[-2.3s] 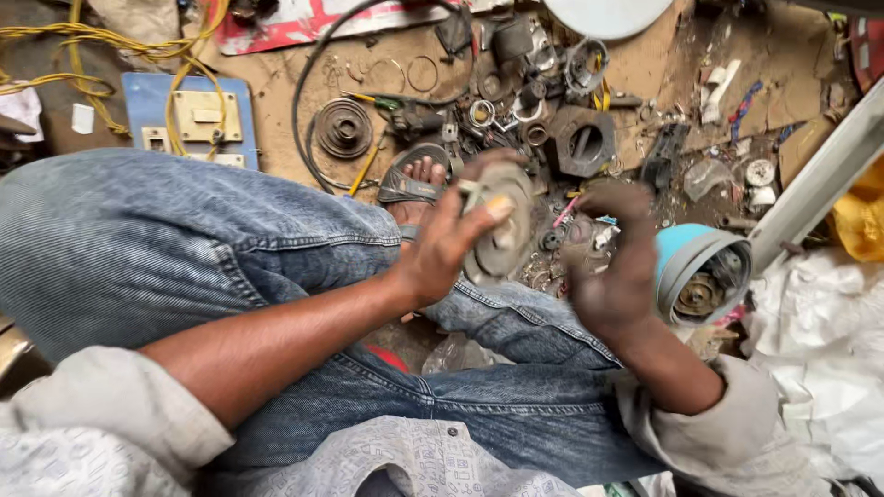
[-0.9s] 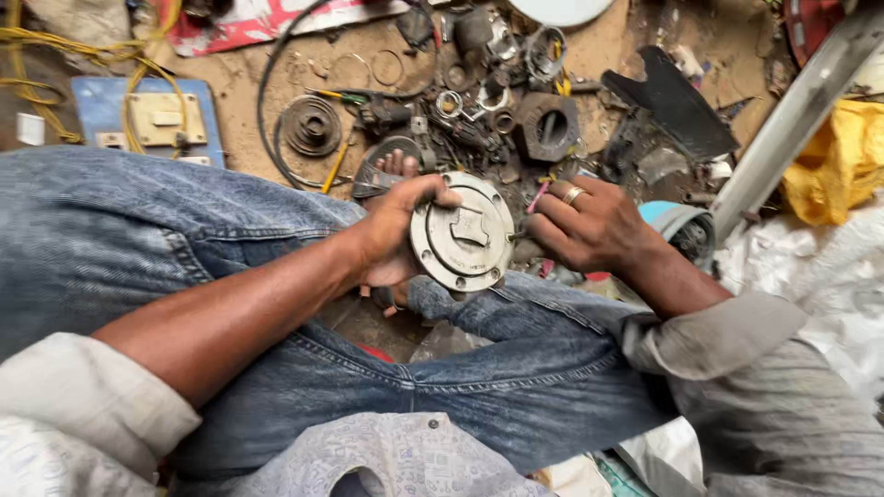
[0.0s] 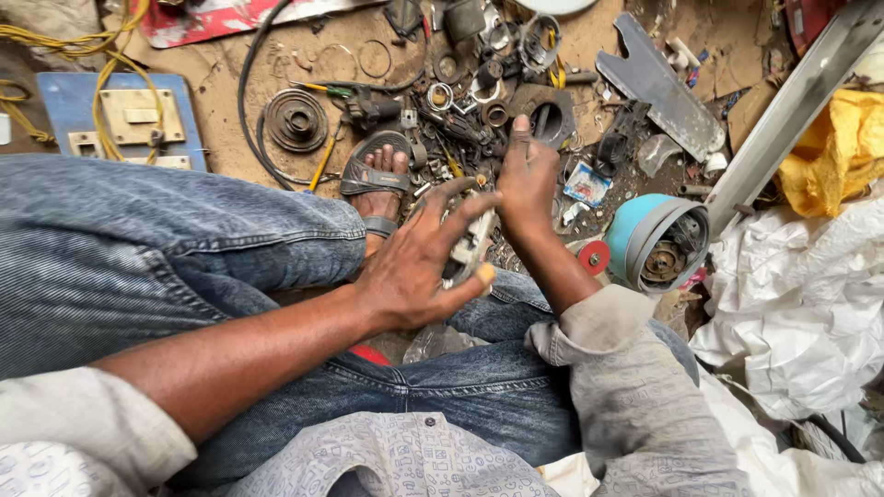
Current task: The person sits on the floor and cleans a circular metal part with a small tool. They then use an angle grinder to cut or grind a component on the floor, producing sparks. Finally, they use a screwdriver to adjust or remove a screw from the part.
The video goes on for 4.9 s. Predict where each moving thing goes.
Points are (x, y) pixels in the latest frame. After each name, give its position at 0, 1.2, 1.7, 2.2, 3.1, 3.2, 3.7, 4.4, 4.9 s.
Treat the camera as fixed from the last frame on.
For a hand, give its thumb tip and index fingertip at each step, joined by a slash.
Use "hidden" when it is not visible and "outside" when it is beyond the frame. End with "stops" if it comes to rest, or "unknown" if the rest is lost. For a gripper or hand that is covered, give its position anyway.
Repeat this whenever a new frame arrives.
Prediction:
round metal fuel cap: (472, 246) (464, 248) (468, 221) (451, 262) (459, 251) (447, 261) (457, 218) (463, 264) (461, 247)
L-shaped hex key: hidden hidden (503, 235) (526, 248) (515, 228) (514, 225) (507, 211) (559, 257) (530, 244)
small metal bolt: hidden hidden hidden hidden hidden hidden hidden (512, 274) (505, 246)
left hand: (483, 277)/(491, 194) (466, 202)/(492, 193) (477, 242)/(492, 173) (453, 209)/(481, 225) (461, 235)/(474, 218) (444, 207)/(459, 204) (443, 178)/(469, 170) (460, 219)/(486, 218) (465, 217)/(493, 202)
right hand: (522, 120)/(517, 172) (455, 300)/(474, 273) (468, 281)/(480, 213) (545, 261)/(526, 269) (493, 236)/(489, 218) (489, 260)/(476, 240) (483, 287)/(490, 254) (554, 212)/(567, 199) (537, 223)/(549, 168)

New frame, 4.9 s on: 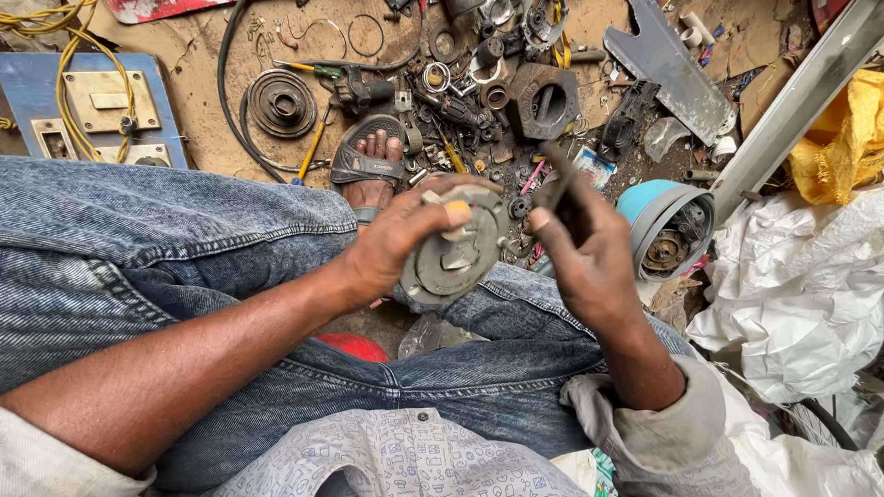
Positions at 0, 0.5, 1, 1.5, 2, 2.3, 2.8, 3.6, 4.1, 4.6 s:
round metal fuel cap: (454, 244) (443, 214) (448, 237) (452, 245) (449, 239) (446, 232) (445, 232) (446, 246) (447, 244) (443, 235)
L-shaped hex key: (528, 240) (509, 252) (517, 240) (527, 237) (531, 266) (534, 284) (535, 287) (536, 291) (534, 290) hidden
small metal bolt: (501, 242) (494, 201) (498, 233) (500, 245) (496, 232) (492, 230) (494, 227) (493, 239) (495, 242) (513, 229)
left hand: (458, 214)/(490, 195) (422, 172)/(448, 179) (433, 196)/(461, 199) (438, 209)/(463, 201) (441, 202)/(466, 186) (437, 195)/(464, 202) (431, 194)/(455, 194) (431, 205)/(457, 205) stops
right hand: (535, 219)/(550, 158) (508, 260)/(524, 224) (535, 250)/(528, 231) (506, 260)/(510, 242) (506, 245)/(505, 229) (524, 238)/(513, 237) (510, 239)/(554, 247) (503, 256)/(498, 235) (502, 255)/(498, 235) (522, 240)/(525, 222)

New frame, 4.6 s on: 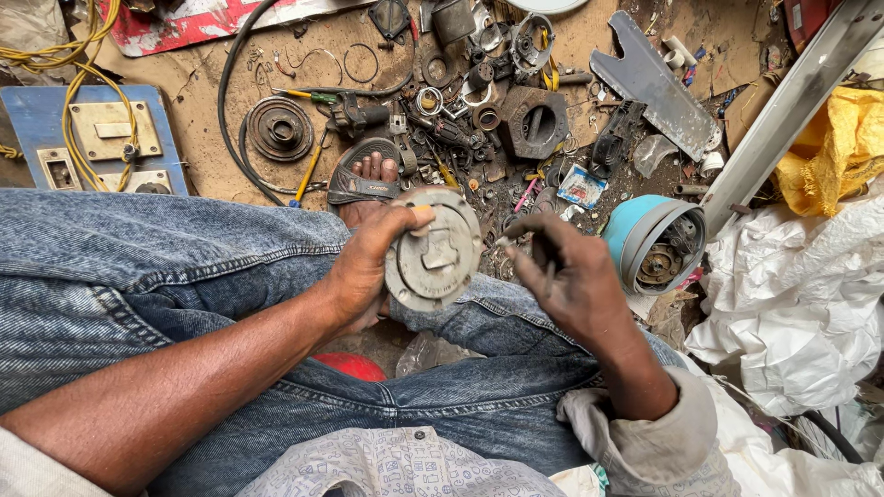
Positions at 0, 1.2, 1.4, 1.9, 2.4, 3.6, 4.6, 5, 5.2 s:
round metal fuel cap: (434, 248) (433, 228) (438, 235) (430, 227) (428, 223) (417, 231) (405, 218) stops
L-shaped hex key: hidden hidden (589, 201) (511, 234) (495, 235) (463, 222) hidden hidden hidden
small metal bolt: (501, 242) (571, 217) hidden hidden hidden hidden hidden hidden hidden
left hand: (417, 217)/(447, 214) (397, 187)/(443, 187) (409, 189)/(458, 167) (415, 201)/(449, 160) (408, 205)/(448, 157) (408, 215)/(431, 178) (418, 218)/(419, 203) (397, 196)/(407, 187) (411, 207)/(414, 196)
right hand: (510, 251)/(513, 234) (581, 223)/(587, 212) (603, 226)/(581, 229) (524, 250)/(512, 230) (494, 241)/(494, 234) (460, 232)/(462, 234) (443, 196)/(439, 220) (436, 200)/(429, 220) (435, 205)/(431, 221)

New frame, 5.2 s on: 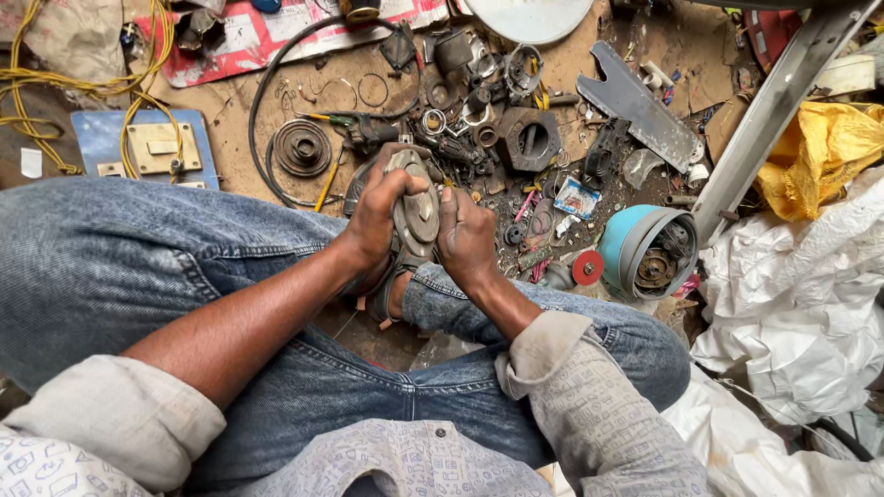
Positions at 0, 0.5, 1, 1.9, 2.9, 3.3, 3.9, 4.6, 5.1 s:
round metal fuel cap: (416, 203) (426, 229) (440, 211) (445, 231) (417, 209) (442, 190) (439, 202) (441, 217) (440, 220)
L-shaped hex key: hidden hidden hidden hidden hidden hidden (484, 243) (507, 210) (501, 195)
left hand: (425, 192)/(427, 185) (411, 171)/(438, 184) (422, 173)/(458, 181) (451, 232)/(458, 196) (402, 157)/(439, 172) (436, 168)/(459, 141) (434, 174)/(463, 163) (436, 201)/(445, 170) (433, 205)/(439, 181)
right hand: (445, 191)/(441, 209) (465, 240)/(481, 248) (524, 195)/(559, 165) (482, 168)/(482, 194) (436, 194)/(436, 219) (455, 226)/(507, 174) (451, 272)/(450, 224) (527, 198)/(524, 214) (479, 215)/(481, 198)

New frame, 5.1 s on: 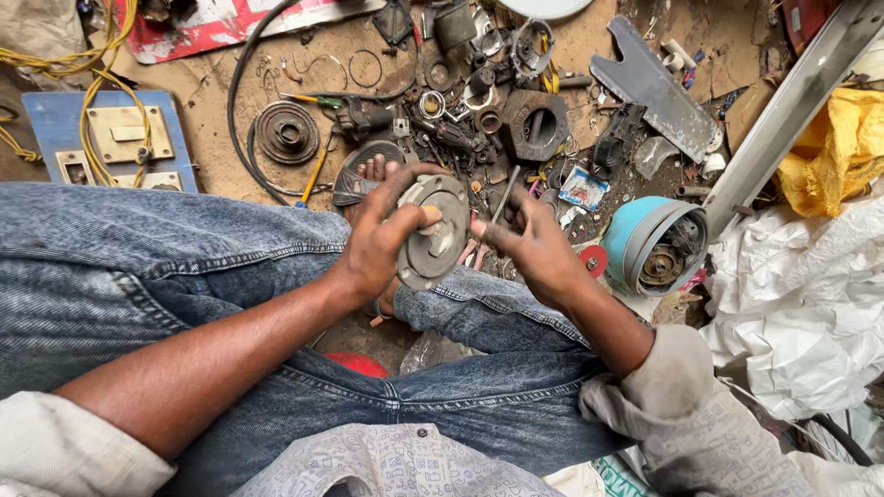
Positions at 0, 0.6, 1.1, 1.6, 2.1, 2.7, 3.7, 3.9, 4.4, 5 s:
round metal fuel cap: (432, 231) (433, 230) (428, 247) (425, 246) (434, 252) (418, 220) (413, 220) (414, 220) (429, 252) (422, 240)
L-shaped hex key: (500, 204) (469, 284) (485, 264) (495, 256) (487, 248) (477, 237) (482, 235) (482, 235) (481, 279) hidden
small metal bolt: hidden (474, 240) (473, 266) (467, 265) (467, 251) (466, 234) (463, 232) (462, 232) (470, 277) (463, 259)
left hand: (424, 216)/(433, 187) (421, 190)/(443, 182) (413, 190)/(444, 204) (398, 171)/(438, 187) (415, 192)/(443, 210) (378, 150)/(420, 164) (380, 152)/(421, 173) (377, 149)/(417, 165) (415, 180)/(447, 208) (392, 170)/(413, 169)
right hand: (476, 227)/(479, 205) (494, 256)/(504, 217) (518, 247)/(488, 247) (517, 235)/(532, 260) (467, 273)/(459, 245) (505, 280)/(487, 262) (493, 310)/(470, 291) (501, 262)/(504, 229) (495, 265)/(488, 266) (500, 304)/(481, 289)

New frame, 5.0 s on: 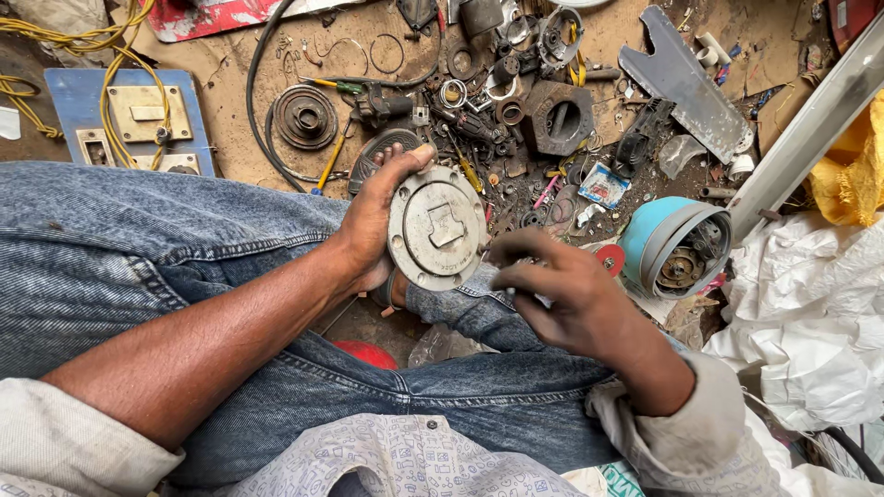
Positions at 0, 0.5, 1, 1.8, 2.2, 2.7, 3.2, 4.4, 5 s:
round metal fuel cap: (438, 228) (438, 228) (436, 227) (444, 239) (449, 285) hidden hidden (502, 214) (498, 215)
small metal bolt: (482, 250) (484, 249) (524, 233) (537, 213) (533, 219) (490, 269) hidden hidden hidden
left hand: (411, 154)/(431, 154) (417, 157)/(449, 172) (416, 158)/(446, 171) (448, 185)/(472, 182) (475, 235)/(503, 245) (477, 272)/(489, 263) (468, 302)/(466, 299) (462, 195)/(459, 173) (438, 195)/(449, 192)
right hand: (518, 298)/(499, 282) (518, 260)/(500, 244) (525, 250)/(522, 225) (545, 220)/(544, 205) (540, 219)/(540, 211) (492, 266)/(490, 251) (630, 167)/(630, 168) (546, 213)/(541, 240) (544, 213)/(529, 240)

